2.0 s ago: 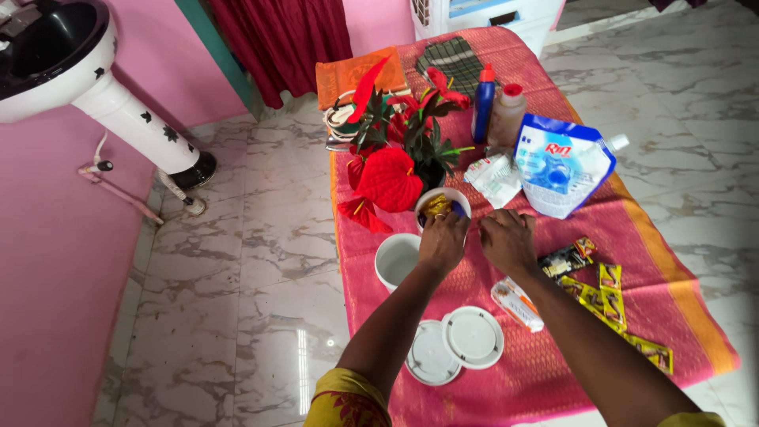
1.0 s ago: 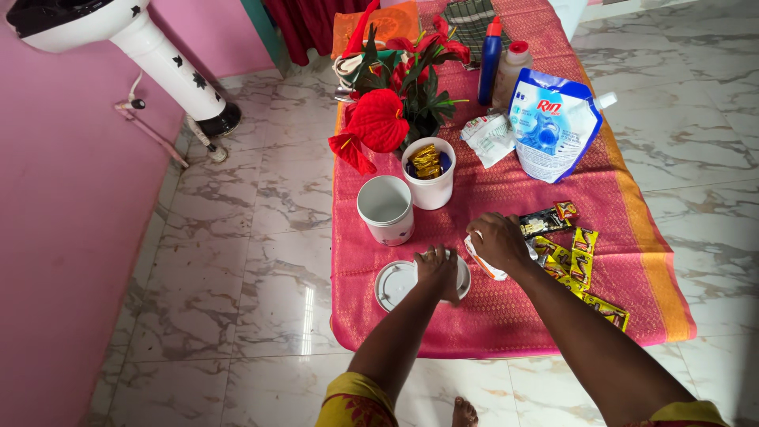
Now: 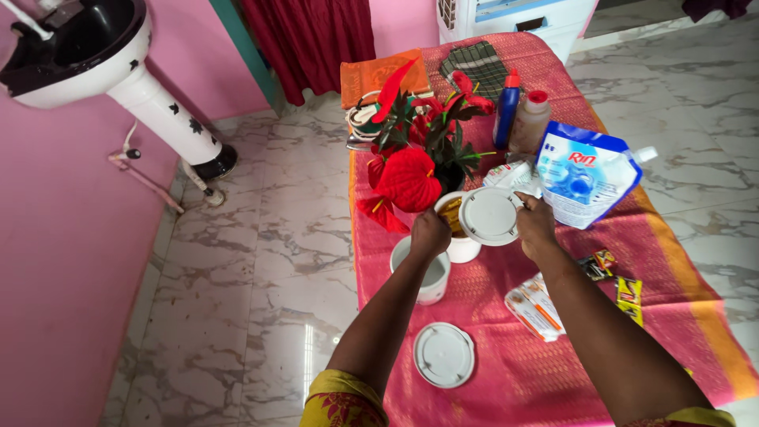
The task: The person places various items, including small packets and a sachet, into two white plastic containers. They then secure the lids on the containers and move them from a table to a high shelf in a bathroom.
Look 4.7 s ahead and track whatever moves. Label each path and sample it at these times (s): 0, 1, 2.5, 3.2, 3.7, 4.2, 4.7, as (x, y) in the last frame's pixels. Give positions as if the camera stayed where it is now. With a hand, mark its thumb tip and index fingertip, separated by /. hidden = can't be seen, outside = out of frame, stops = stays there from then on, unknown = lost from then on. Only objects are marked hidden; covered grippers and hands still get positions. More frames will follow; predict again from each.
white round plastic lid: (491, 216) (485, 216) (544, 236) (550, 247) stops
strip of black sachets: (592, 268) (592, 268) (574, 278) (584, 210) (571, 158) (535, 175) (545, 174)
left hand: (445, 217)/(436, 213) (465, 229)/(467, 223) (555, 268)/(551, 257) (522, 225)/(519, 207) (544, 167)/(545, 142) (545, 170)/(537, 161) (549, 187)/(544, 169)
right hand: (516, 207)/(512, 193) (503, 211)/(508, 201) (571, 278)/(568, 270) (591, 230)/(589, 205) (586, 177)/(574, 159) (556, 174)/(554, 158) (567, 143)/(565, 112)

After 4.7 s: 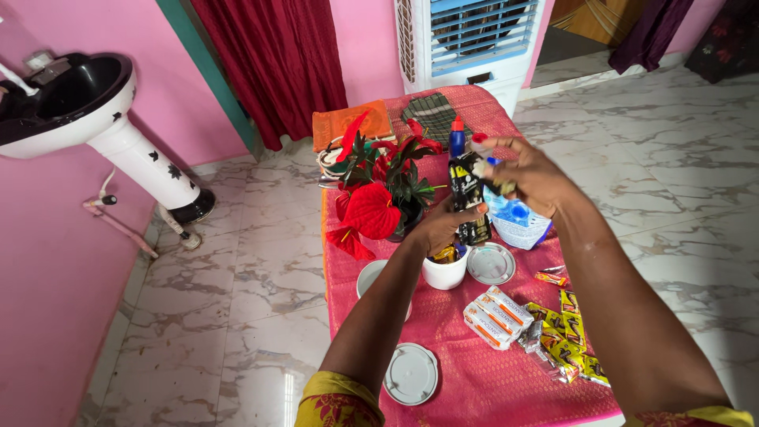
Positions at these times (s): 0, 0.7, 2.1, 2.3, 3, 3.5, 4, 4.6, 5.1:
strip of black sachets: (470, 197) (479, 183) (497, 190) (501, 181) (492, 208) (465, 173) (450, 185) (450, 186) (442, 234)
left hand: (481, 209)/(480, 196) (487, 169)/(492, 170) (502, 170)/(506, 153) (499, 169)/(492, 155) (465, 159)/(494, 164) (455, 158)/(456, 152) (437, 150)/(424, 140) (446, 189)/(444, 176) (432, 223)/(425, 214)
right hand: (488, 173)/(485, 148) (500, 104)/(502, 67) (529, 142)/(531, 122) (511, 162)/(514, 148) (505, 177)/(500, 172) (479, 217)/(485, 162) (475, 202)/(461, 163) (459, 194)/(464, 175) (454, 240)/(454, 233)

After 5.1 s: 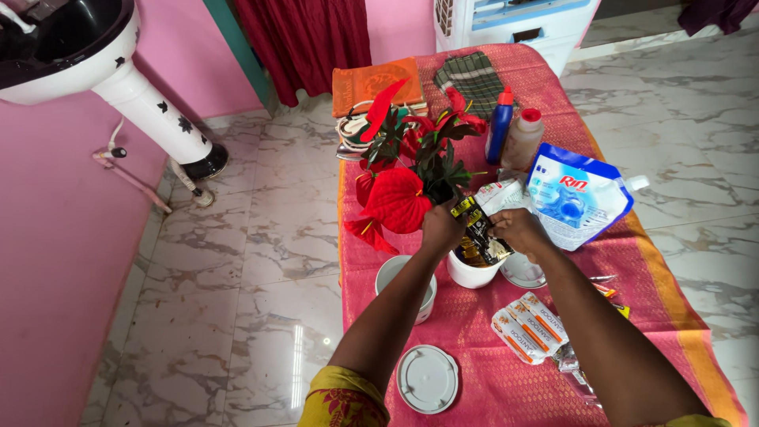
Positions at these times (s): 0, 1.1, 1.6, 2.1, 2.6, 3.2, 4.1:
white round plastic lid: (522, 269) (522, 269) (522, 269) (523, 265) (521, 265) (487, 233) (471, 240)
strip of black sachets: (479, 231) (474, 248) (473, 253) hidden hidden hidden hidden
left hand: (466, 215)/(459, 203) (465, 234)/(463, 236) (462, 241)/(459, 237) (507, 236)/(494, 210) (505, 241)/(484, 214) (436, 212)/(447, 207) (460, 239)/(453, 233)
right hand: (488, 234)/(488, 224) (484, 251)/(474, 224) (479, 258)/(475, 239) (528, 261)/(539, 240) (536, 262)/(544, 253) (482, 261)/(475, 242) (459, 242)/(470, 211)

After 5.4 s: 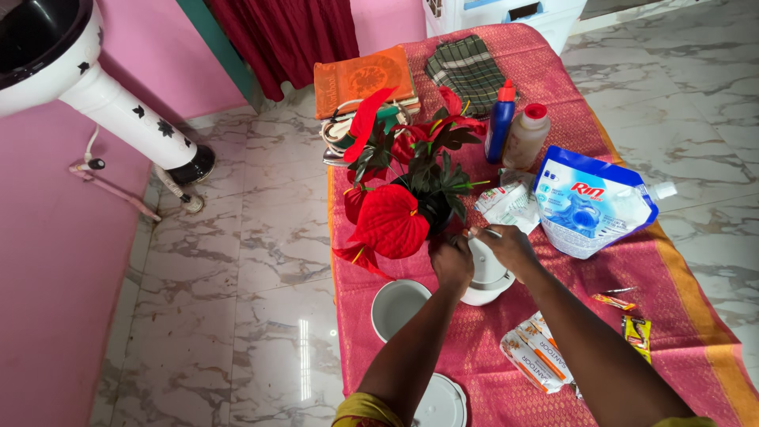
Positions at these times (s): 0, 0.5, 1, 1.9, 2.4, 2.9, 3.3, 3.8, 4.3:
Ariel detergent packet: (509, 206) (509, 206) (509, 206) (509, 206) (509, 206) (504, 207) (502, 184) (501, 160) (527, 173)
left hand: (463, 232)/(461, 244) (440, 233)/(452, 226) (424, 231)/(450, 218) (453, 231)/(464, 226) (474, 236)/(476, 217) (508, 236)/(497, 214) (506, 234)/(494, 219) (513, 211)/(496, 170) (534, 224)/(490, 129)
right hand: (473, 232)/(483, 239) (462, 277)/(448, 235) (460, 262)/(458, 231) (469, 263)/(472, 222) (525, 224)/(511, 213) (516, 246)/(514, 232) (515, 222)/(503, 188) (546, 165)/(526, 148) (568, 133)/(551, 88)

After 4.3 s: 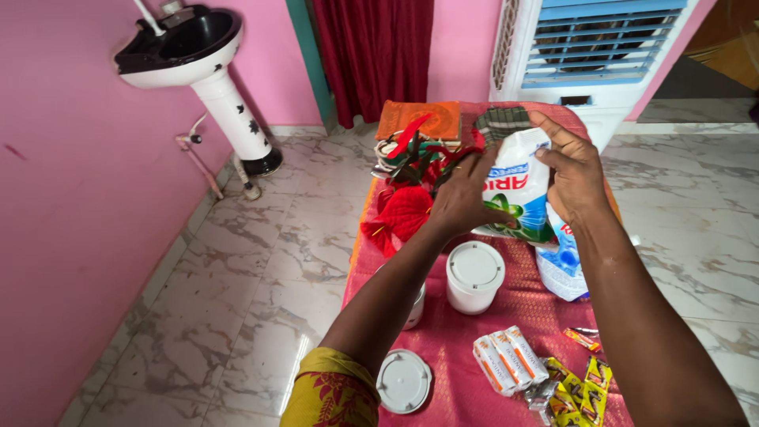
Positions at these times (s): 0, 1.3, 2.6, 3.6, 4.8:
Ariel detergent packet: (515, 190) (399, 275) (342, 250) (358, 251) (391, 241)
left hand: (509, 224)/(490, 147) (407, 226)/(400, 211) (333, 227)/(328, 227) (358, 199)/(355, 200) (362, 196)/(384, 194)
right hand: (538, 157)/(531, 123) (406, 246)/(408, 228) (357, 222)/(371, 212) (373, 225)/(379, 225) (401, 228)/(391, 238)

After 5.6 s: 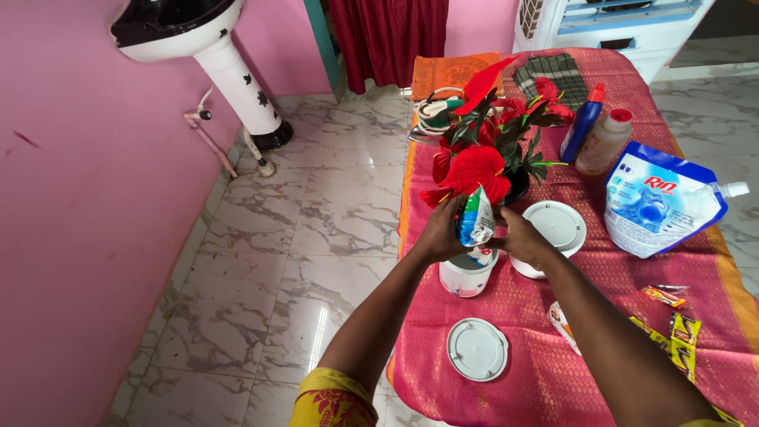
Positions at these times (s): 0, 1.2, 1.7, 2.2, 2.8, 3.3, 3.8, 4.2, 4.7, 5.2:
white round plastic lid: (477, 349) (477, 349) (477, 349) (489, 327) (523, 255) (461, 272) (459, 259) (458, 250) (462, 226) (454, 243)
Ariel detergent packet: (477, 221) (462, 252) (461, 255) (461, 255) (461, 255) (461, 255) (461, 255) (461, 255) (461, 255) hidden
left hand: (477, 249)/(466, 196) (461, 273)/(453, 231) (437, 262)/(421, 240) (439, 282)/(422, 263) (435, 268)/(424, 262) (437, 261)/(432, 262) (447, 253)/(436, 249) (447, 243)/(432, 249) (473, 272)/(434, 237) (447, 258)/(442, 242)
right hand: (481, 247)/(483, 210) (476, 263)/(477, 233) (498, 313)/(502, 310) (508, 304)/(510, 300) (529, 253)/(530, 236) (456, 294)/(454, 272) (446, 272)/(445, 236) (452, 278)/(444, 233) (458, 244)/(465, 205) (445, 267)/(449, 225)

